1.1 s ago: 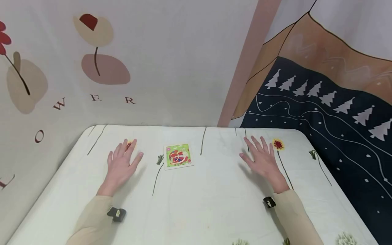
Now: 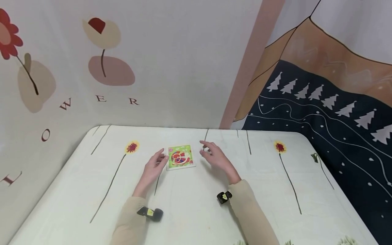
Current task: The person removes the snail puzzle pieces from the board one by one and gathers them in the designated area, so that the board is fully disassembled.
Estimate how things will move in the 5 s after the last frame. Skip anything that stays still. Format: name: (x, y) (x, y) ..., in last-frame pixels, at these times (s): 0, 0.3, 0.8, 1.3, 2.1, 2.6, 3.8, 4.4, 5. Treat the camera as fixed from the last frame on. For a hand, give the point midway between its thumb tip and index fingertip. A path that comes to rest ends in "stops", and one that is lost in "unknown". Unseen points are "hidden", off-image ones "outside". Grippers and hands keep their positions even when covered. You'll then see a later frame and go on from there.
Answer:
square snail puzzle board: (181, 157) (181, 157) (183, 158) (191, 164) stops
green and pink corner puzzle piece: (172, 150) (172, 150) (174, 151) (181, 156) stops
green edge puzzle piece: (179, 149) (179, 149) (181, 150) (189, 155) (192, 157) stops
green corner puzzle piece: (187, 149) (187, 149) (189, 150) (197, 155) (200, 157) stops
left hand: (159, 153) (161, 156) (164, 160) (172, 166) (176, 167) stops
right hand: (195, 146) (189, 151) (190, 157) (198, 163) (200, 163) (194, 162) (177, 156) stops

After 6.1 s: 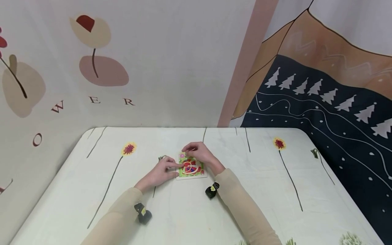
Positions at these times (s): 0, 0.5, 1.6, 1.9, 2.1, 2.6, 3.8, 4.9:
green and pink corner puzzle piece: (183, 156) (188, 156) (207, 157) (214, 156) (219, 156) (225, 156) (226, 156) hidden
right hand: (178, 153) (184, 153) (203, 152) (209, 152) (214, 152) (221, 151) (220, 150) (202, 150)

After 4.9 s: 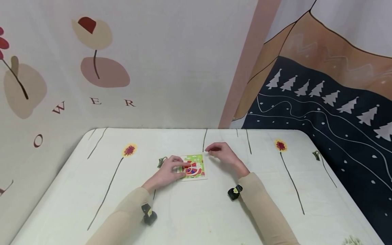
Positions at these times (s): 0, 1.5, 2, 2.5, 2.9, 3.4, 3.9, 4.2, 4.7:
green edge puzzle piece: (191, 158) (190, 159) (191, 158) (190, 158) (190, 158) (191, 157) (193, 156) (196, 156) (200, 157)
right hand: (202, 152) (182, 157) (183, 159) (182, 159) (184, 156) (184, 155) (187, 152) (190, 152) (194, 152)

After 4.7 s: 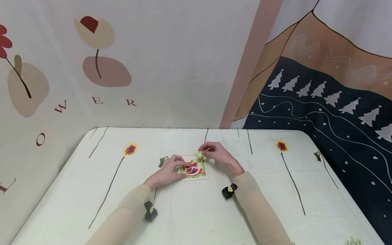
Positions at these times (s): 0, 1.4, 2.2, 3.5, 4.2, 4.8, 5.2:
green edge puzzle piece: (201, 157) (222, 157) (232, 157) (237, 157) stops
right hand: (195, 152) (217, 153) (228, 154) (233, 154) (233, 153) (228, 153) (220, 153)

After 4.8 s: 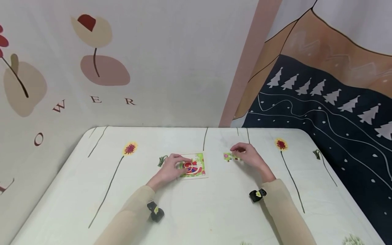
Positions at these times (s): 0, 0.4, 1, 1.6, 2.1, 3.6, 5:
green corner puzzle piece: (200, 157) (200, 157) (200, 157) (200, 157) (200, 158) (201, 157) (221, 158)
right hand: (227, 152) (219, 152) (207, 153) (196, 153) (192, 155) (195, 152) (216, 153)

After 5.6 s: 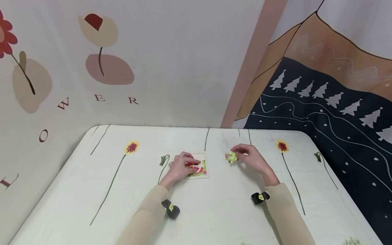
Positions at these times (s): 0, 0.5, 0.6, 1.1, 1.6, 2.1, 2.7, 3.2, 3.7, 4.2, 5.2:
green corner puzzle piece: (233, 157) (242, 156) (243, 157) (249, 158) stops
right hand: (229, 152) (238, 152) (239, 152) (245, 152) (246, 152) (244, 153) (245, 153) (236, 155) (225, 159) (210, 161) (201, 163)

